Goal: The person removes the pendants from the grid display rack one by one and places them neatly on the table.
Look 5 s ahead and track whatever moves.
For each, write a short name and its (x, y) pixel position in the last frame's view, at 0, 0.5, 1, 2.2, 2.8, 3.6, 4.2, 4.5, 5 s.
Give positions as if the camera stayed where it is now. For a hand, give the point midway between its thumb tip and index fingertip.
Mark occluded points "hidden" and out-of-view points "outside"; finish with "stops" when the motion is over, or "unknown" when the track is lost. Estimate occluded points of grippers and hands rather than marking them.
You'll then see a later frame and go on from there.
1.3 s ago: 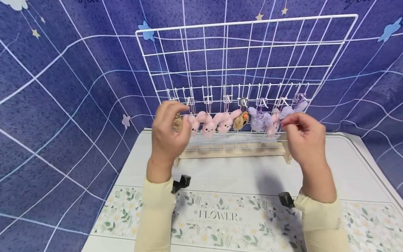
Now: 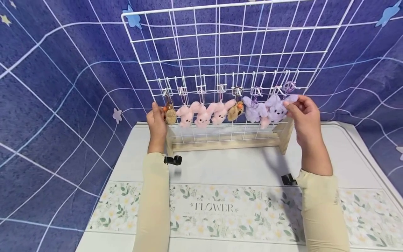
purple bunny plush pendant: (277, 110) (284, 115) (288, 121) (270, 162) (275, 175) (277, 177) (276, 176) stops
right hand: (284, 101) (284, 102) (286, 104) (268, 153) (268, 165) (272, 167) (271, 162) (269, 146) (269, 121)

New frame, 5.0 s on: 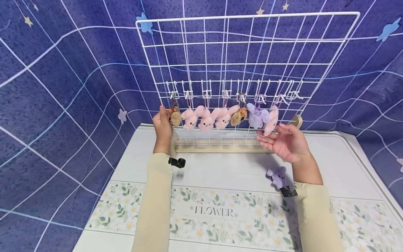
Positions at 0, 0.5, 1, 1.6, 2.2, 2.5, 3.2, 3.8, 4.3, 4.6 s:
pink bunny plush pendant: (271, 121) (272, 133) (276, 132) (277, 134) (273, 138) (271, 141) (267, 148) (263, 155) (262, 165) (262, 169)
right hand: (272, 127) (269, 123) (271, 115) (272, 118) (270, 128) (268, 131) (265, 136) (262, 143) (260, 152) (257, 157)

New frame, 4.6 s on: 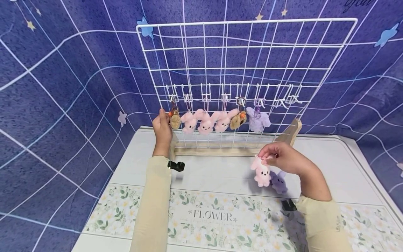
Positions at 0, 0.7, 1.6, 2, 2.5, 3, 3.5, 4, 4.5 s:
pink bunny plush pendant: (262, 173) (261, 180) stops
right hand: (257, 160) (255, 167) (253, 170) (253, 171) (254, 170) (246, 153) (253, 130) (254, 125) (254, 124)

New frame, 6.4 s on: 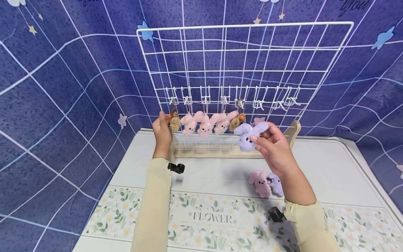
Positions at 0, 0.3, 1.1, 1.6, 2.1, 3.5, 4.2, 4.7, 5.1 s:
purple bunny plush pendant: (248, 137) (248, 138) (248, 146) (246, 150) (245, 165) (245, 185) stops
right hand: (250, 131) (250, 131) (247, 136) (245, 142) (241, 157) (240, 175) (241, 168) (242, 134) (244, 127)

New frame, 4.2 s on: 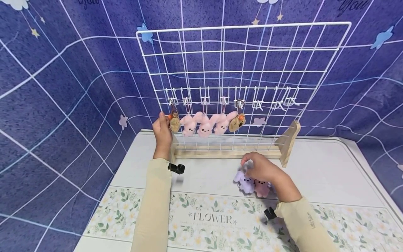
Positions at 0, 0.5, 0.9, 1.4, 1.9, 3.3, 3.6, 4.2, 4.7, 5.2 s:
brown capybara plush pendant: (236, 124) (236, 124) (239, 128) (242, 129) (246, 128) (239, 148) (236, 153) (231, 163) stops
right hand: (241, 168) (241, 134) (244, 127) (246, 125) (250, 123) (234, 140) (232, 143) (227, 152) (224, 160) (226, 159)

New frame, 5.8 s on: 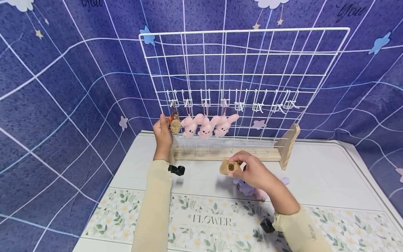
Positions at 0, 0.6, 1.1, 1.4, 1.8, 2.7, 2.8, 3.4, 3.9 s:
brown capybara plush pendant: (229, 168) (229, 176) (228, 179) (228, 182) stops
right hand: (226, 169) (224, 176) (223, 179) (223, 182) (225, 185) (226, 186) (226, 186) (219, 171) (221, 145)

